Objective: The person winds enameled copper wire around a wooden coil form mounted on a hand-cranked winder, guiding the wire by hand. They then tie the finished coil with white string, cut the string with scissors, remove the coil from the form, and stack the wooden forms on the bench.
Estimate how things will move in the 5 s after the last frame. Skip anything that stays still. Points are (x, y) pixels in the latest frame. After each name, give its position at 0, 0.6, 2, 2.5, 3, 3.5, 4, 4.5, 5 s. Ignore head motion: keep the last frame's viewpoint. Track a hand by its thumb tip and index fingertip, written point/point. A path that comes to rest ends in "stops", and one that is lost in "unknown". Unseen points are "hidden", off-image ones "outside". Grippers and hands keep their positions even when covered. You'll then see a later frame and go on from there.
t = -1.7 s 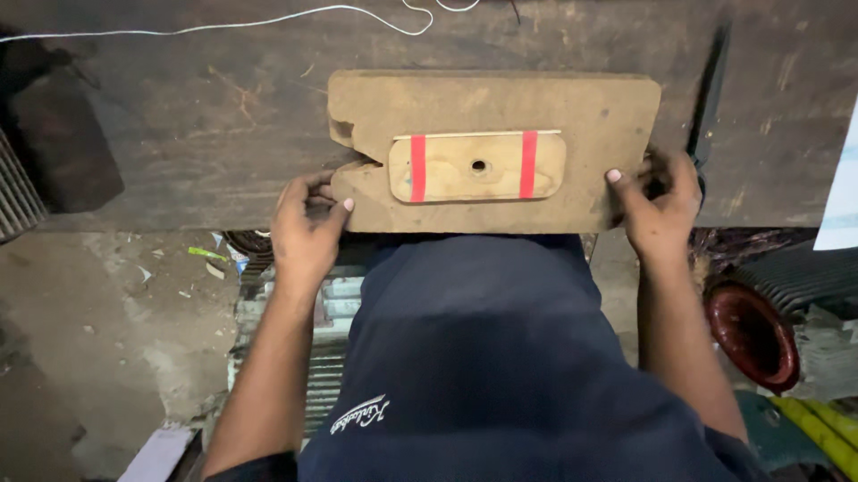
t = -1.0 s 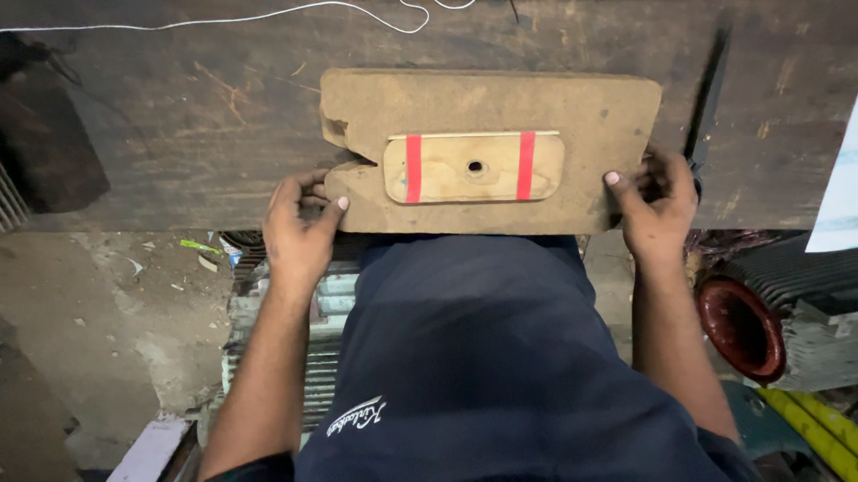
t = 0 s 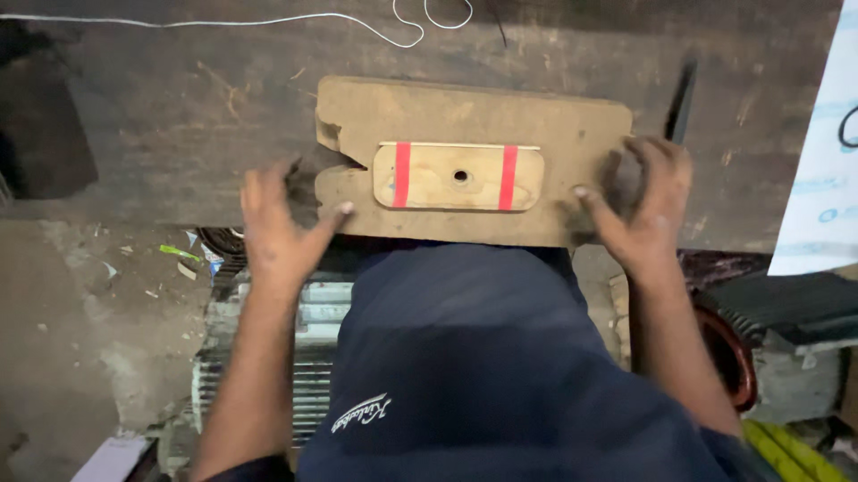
stack of wooden coil forms with red-taped block: (469, 165) (468, 162) (468, 163) (468, 164) (467, 165) (458, 154) (445, 143) (417, 183) (412, 218)
left hand: (347, 208)/(298, 160) (384, 217)/(335, 160) (335, 211)/(315, 196) (336, 211)/(312, 194) (334, 210)/(312, 195) (328, 208)/(277, 198) (424, 197)/(387, 197) (406, 211)/(374, 213) (411, 238)/(378, 227)
right hand: (582, 191)/(627, 144) (504, 218)/(502, 151) (602, 140)/(627, 104) (601, 141)/(624, 106) (597, 142)/(625, 107) (486, 104)/(480, 46) (436, 99)/(434, 40) (410, 150)/(402, 103) (403, 235)/(372, 160)

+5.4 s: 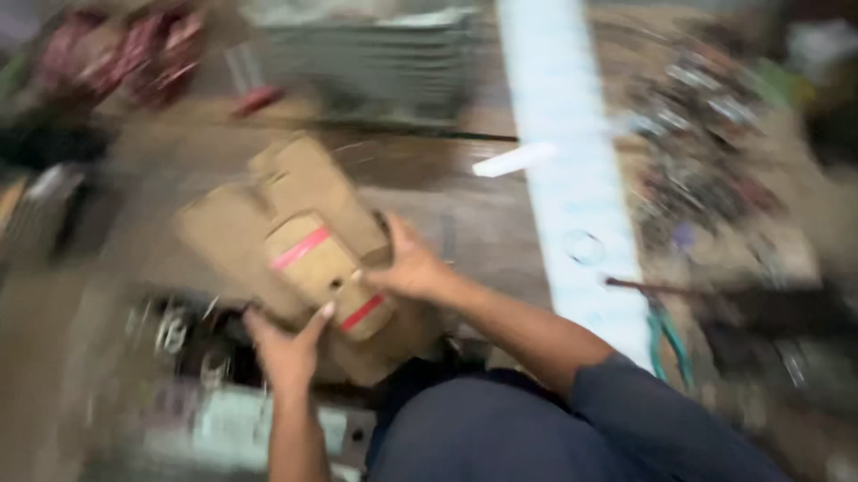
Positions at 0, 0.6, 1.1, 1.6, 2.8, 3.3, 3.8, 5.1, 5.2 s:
stack of wooden coil forms with red-taped block: (319, 265) (589, 314) (633, 420) outside outside outside outside outside outside
left hand: (329, 309)/(263, 291) (514, 343)/(529, 269) (578, 415)/(622, 354) outside/(833, 474) outside outside outside outside/(822, 335) outside/(839, 360)
right hand: (360, 278)/(381, 207) (558, 415)/(653, 426) outside outside outside outside outside outside outside

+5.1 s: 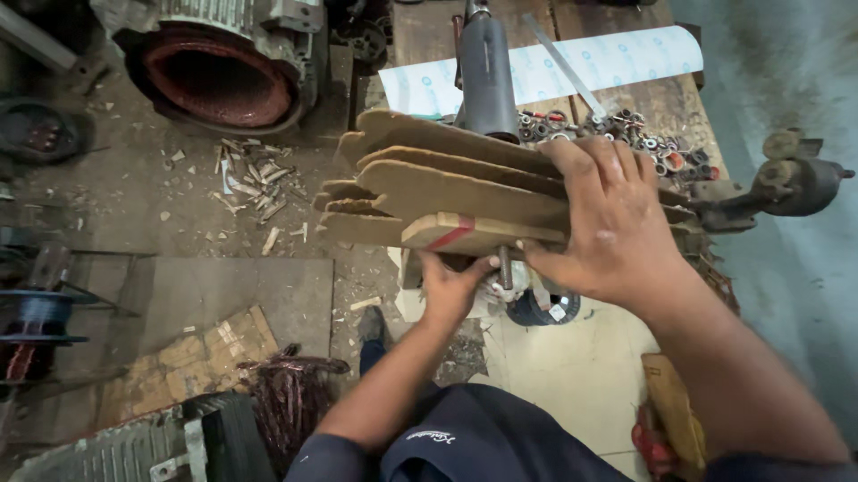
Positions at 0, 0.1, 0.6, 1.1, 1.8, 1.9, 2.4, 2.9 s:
stack of wooden coil forms with red-taped block: (496, 197) (490, 187) (503, 165) (508, 173) (557, 168) (554, 177) (569, 178) (591, 178)
left hand: (495, 260)/(453, 225) (489, 256)/(436, 215) (463, 246)/(402, 172) (457, 242)/(472, 222) (475, 243)/(506, 235) (477, 248)/(510, 243) (490, 238)/(523, 237) (484, 247)/(513, 242)
right hand: (534, 247)/(554, 147) (540, 243)/(570, 150) (508, 238)/(586, 178) (513, 234)/(593, 177) (390, 266)/(405, 226) (388, 256)/(410, 217) (380, 211)/(403, 182) (394, 213)/(387, 182)

